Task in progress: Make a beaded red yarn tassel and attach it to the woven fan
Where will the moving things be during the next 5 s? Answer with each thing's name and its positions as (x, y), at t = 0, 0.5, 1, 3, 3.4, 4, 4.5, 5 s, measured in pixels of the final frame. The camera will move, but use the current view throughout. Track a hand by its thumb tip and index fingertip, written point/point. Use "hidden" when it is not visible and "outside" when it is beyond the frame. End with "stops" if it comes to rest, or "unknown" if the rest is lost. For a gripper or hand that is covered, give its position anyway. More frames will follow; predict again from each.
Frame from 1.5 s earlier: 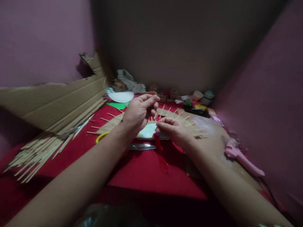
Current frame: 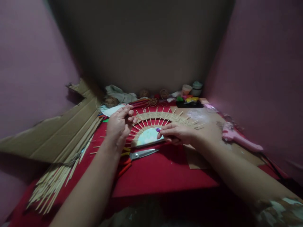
beaded red yarn tassel: (162, 134) (177, 147) (177, 149) (172, 153) stops
white paper semicircle: (112, 111) (112, 111) (112, 111) (120, 107) (121, 99) stops
bundle of red pipe cleaners: (141, 103) (141, 103) (141, 103) (141, 103) (141, 103) (141, 103) (141, 103) (134, 101)
left hand: (133, 105)/(132, 107) (153, 139)/(150, 143) (150, 141)/(146, 143) (117, 116)/(115, 113) (116, 108)/(114, 105) (102, 107)/(98, 106) (111, 115)/(109, 112) (115, 113)/(112, 110)
right hand: (159, 133)/(160, 139) (187, 142)/(185, 147) (192, 142)/(188, 141) (171, 134)/(166, 137) stops

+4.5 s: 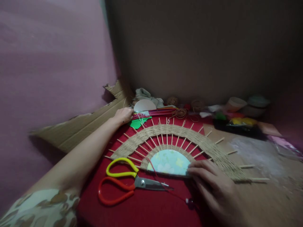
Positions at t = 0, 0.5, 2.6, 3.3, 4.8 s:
left hand: (134, 118)/(134, 114) (138, 116)/(137, 112) (140, 121)/(139, 118) (142, 120)/(139, 119) (140, 115)/(139, 115)
right hand: (197, 174)/(187, 174) (196, 175)/(187, 174) (195, 172)/(187, 174) (196, 172)/(187, 174) (194, 176)/(179, 163)

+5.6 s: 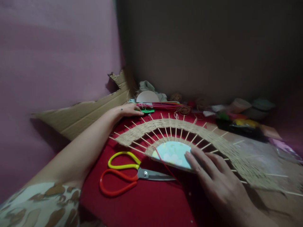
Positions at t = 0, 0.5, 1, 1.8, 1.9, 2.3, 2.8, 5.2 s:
red and yellow scissors: (139, 173) (139, 173) (139, 173) (139, 173) (139, 173) (139, 173) (139, 173) (128, 147)
woven fan: (174, 137) (174, 140) (177, 140) (177, 141) (177, 141) (179, 141) (180, 142) (209, 164)
bundle of red pipe cleaners: (159, 105) (156, 104) (157, 103) (161, 105) (162, 105) (165, 108) stops
right hand: (204, 170)/(189, 154) (200, 172)/(185, 158) (196, 173)/(185, 157) (198, 175)/(184, 157) (198, 175)/(184, 158) (199, 176)/(185, 159) (199, 174)/(185, 158) (214, 165)/(215, 161)

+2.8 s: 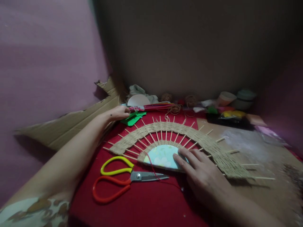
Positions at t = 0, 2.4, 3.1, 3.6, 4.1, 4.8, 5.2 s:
red and yellow scissors: (132, 176) (116, 153) (174, 130) (179, 137) (174, 135) (179, 150) (179, 151)
woven fan: (166, 141) (181, 159) stops
green paper square: hidden (194, 154) (192, 154) (193, 170) (228, 138) (221, 142) (220, 142)
left hand: (132, 115)/(130, 116) (118, 172)/(115, 169) (185, 152)/(174, 142) (191, 156)/(174, 144) (173, 155)/(165, 150) (181, 162)/(171, 161) (179, 161)/(170, 162)
right hand: (189, 170)/(175, 156) (198, 159)/(200, 155) (208, 147)/(200, 150) (191, 171)/(193, 174) (227, 139)/(225, 130) (221, 140)/(223, 133) (217, 139)/(219, 133)

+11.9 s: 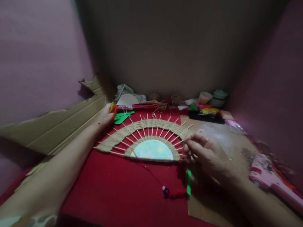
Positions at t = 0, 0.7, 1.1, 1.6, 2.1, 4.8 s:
red and yellow scissors: (115, 106) (140, 119) (140, 122) (144, 126) (150, 136) hidden
thin green paper strip: (189, 182) (189, 182) (189, 182) (187, 177) (186, 139) (178, 136)
left hand: (121, 112)/(117, 109) (151, 130)/(147, 126) (150, 133)/(146, 129) (155, 137)/(149, 133) (152, 146)/(147, 148) unknown
right hand: (185, 141)/(186, 143) (202, 173)/(212, 186) (220, 205)/outside (190, 175)/(190, 184) (188, 148)/(188, 140) (178, 148)/(180, 144)

